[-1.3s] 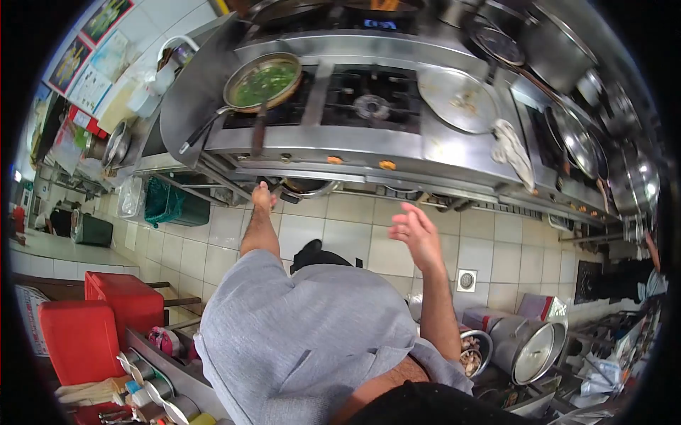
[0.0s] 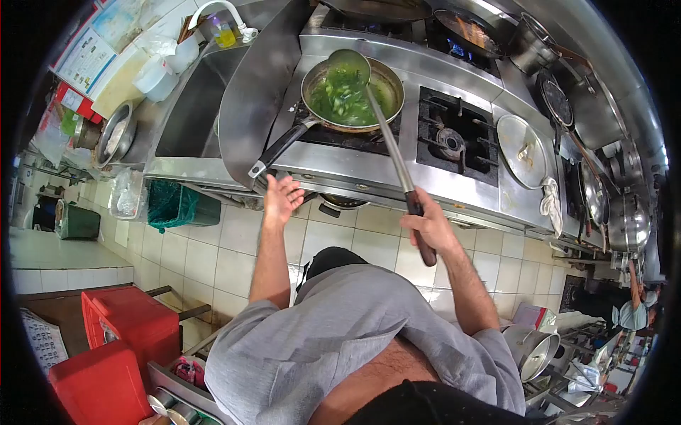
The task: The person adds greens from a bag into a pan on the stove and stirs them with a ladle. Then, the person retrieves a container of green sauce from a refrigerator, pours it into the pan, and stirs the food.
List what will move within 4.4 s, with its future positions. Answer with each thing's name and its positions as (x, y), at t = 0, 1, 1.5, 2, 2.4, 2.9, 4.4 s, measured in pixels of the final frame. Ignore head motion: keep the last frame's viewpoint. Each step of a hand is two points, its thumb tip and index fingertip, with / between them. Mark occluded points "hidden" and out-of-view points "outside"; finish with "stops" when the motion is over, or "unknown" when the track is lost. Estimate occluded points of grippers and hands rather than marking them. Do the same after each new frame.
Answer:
long metal ladle: (389, 143) (374, 165) (390, 134) (374, 142) (377, 140) (389, 153) (430, 143)
left hand: (270, 176)/(291, 178) (287, 158)/(294, 156) (296, 166)/(300, 158) (301, 167)/(305, 158) (299, 166)/(304, 155) (292, 167)/(296, 155) (242, 268)/(242, 272)
right hand: (406, 218)/(404, 193) (377, 256)/(380, 202) (402, 206)/(395, 165) (351, 176)/(356, 165) (355, 173)/(361, 158) (355, 217)/(375, 179) (477, 198)/(480, 180)

